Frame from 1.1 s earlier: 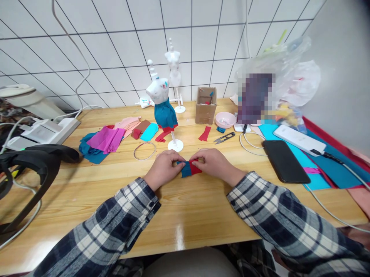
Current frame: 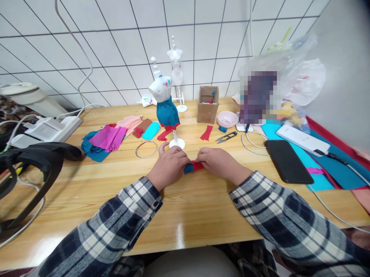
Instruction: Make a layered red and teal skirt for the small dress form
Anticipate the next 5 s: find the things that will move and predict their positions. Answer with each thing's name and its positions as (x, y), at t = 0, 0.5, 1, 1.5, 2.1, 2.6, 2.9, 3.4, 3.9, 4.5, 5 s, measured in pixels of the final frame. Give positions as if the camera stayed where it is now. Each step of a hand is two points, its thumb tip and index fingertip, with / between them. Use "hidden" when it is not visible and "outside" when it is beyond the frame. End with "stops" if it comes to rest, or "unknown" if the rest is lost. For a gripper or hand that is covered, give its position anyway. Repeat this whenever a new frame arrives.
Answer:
red and teal fabric piece: (194, 166) (193, 166) (194, 168) (191, 171) (189, 169) (186, 162) (187, 165) (191, 165) (191, 163) (190, 163) (194, 162)
left hand: (185, 163)/(190, 166) (183, 165)/(188, 169) (190, 165)/(189, 167) (190, 167)/(189, 168) (190, 168)/(188, 168) (191, 166)/(190, 159) (175, 152)/(178, 148) (191, 169)/(189, 167) (190, 167)/(190, 168) (188, 164)/(187, 164) (193, 166)/(194, 167)
right hand: (202, 161)/(197, 164) (198, 158)/(196, 158) (200, 164)/(200, 164) (197, 168)/(197, 166) (197, 165)/(194, 167) (196, 160)/(195, 162) (195, 162)/(196, 164) (197, 166)/(194, 165) (199, 164)/(196, 165) (202, 162)/(199, 166) (201, 162)/(199, 164)

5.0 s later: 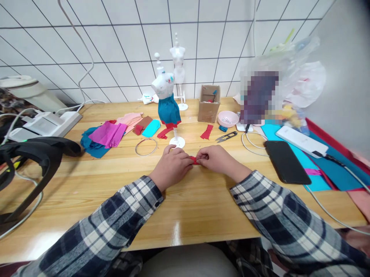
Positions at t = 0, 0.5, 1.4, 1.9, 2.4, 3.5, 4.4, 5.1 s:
red and teal fabric piece: (194, 160) (195, 160) (190, 162) (191, 164) (191, 166) (185, 162) stops
left hand: (193, 164)/(194, 165) (192, 161)/(194, 162) (192, 165)/(192, 159) (191, 161)/(191, 161) (192, 162)/(192, 158) (187, 159)/(188, 160) (187, 156)/(186, 158) (188, 160)/(188, 159)
right hand: (200, 160)/(198, 162) (198, 163)/(196, 162) (198, 158)/(197, 161) (198, 160)/(197, 163) (196, 163)/(195, 164) (211, 151)/(210, 153) (209, 151)/(209, 153) (197, 154)/(194, 154)

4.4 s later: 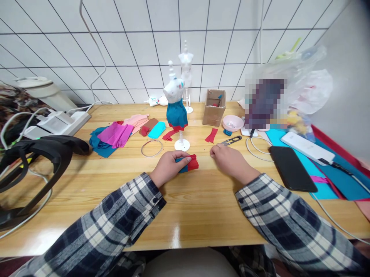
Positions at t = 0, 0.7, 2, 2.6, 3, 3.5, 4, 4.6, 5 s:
left hand: (192, 159)/(191, 160) (193, 163)/(193, 162) (195, 163)/(186, 154) (194, 161)/(185, 153) (194, 161)/(191, 155) (194, 161)/(192, 162) (196, 162)/(195, 166) stops
right hand: (214, 154)/(213, 156) (202, 157)/(200, 157) (201, 159)/(200, 145) (203, 162)/(200, 149) (204, 161)/(200, 156) (217, 145)/(218, 143) (202, 163)/(198, 157) (204, 165)/(194, 164) (204, 164)/(194, 163)

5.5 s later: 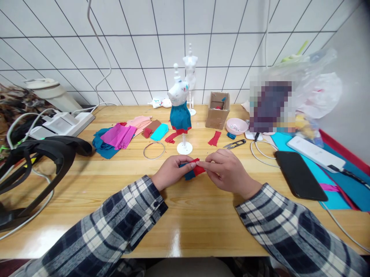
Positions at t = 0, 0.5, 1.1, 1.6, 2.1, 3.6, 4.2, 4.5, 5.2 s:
left hand: (198, 165)/(198, 166) (197, 170)/(198, 172) (198, 170)/(197, 174) (199, 172)/(201, 167) (194, 165)/(194, 167) (193, 170)/(195, 170) (195, 171)/(194, 172) (197, 172)/(196, 173) (197, 173)/(196, 175)

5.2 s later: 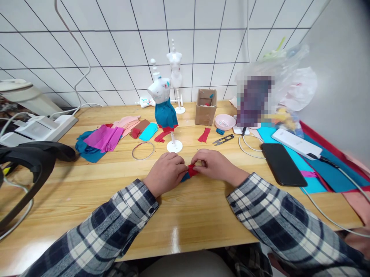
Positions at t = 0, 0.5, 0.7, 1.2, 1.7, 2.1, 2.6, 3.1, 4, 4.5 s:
left hand: (188, 170)/(187, 172) (191, 177)/(189, 167) (187, 173)/(187, 169) (184, 170)/(188, 167) stops
right hand: (196, 167)/(192, 166) (197, 165)/(193, 166) (196, 166)/(193, 166) (197, 165)/(195, 165) (194, 169)/(190, 163) (194, 166)/(191, 165) (194, 166)/(192, 165) (195, 166)/(192, 165) (206, 169)/(198, 173) (197, 171)/(192, 168)

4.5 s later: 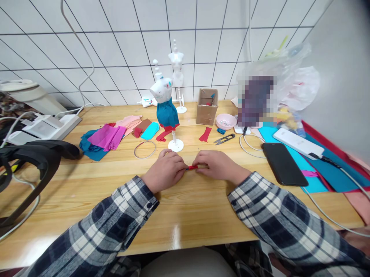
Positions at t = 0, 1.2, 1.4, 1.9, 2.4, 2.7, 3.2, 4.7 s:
red and teal fabric piece: (191, 167) (184, 161) (185, 160) (186, 157) (183, 160) (183, 161) (182, 164) (184, 166)
left hand: (185, 169)/(187, 171) (186, 162)/(188, 162) (187, 161)/(188, 162) (188, 161)/(186, 157) (183, 162)/(182, 155) (183, 163)/(177, 161) (184, 165)/(184, 164) (186, 166)/(186, 167)
right hand: (198, 170)/(193, 166) (191, 162)/(193, 161) (192, 161)/(193, 159) (195, 160)/(192, 161) (211, 147)/(208, 144) (208, 151)/(207, 152) (197, 158)/(197, 160) (192, 167)/(190, 169)

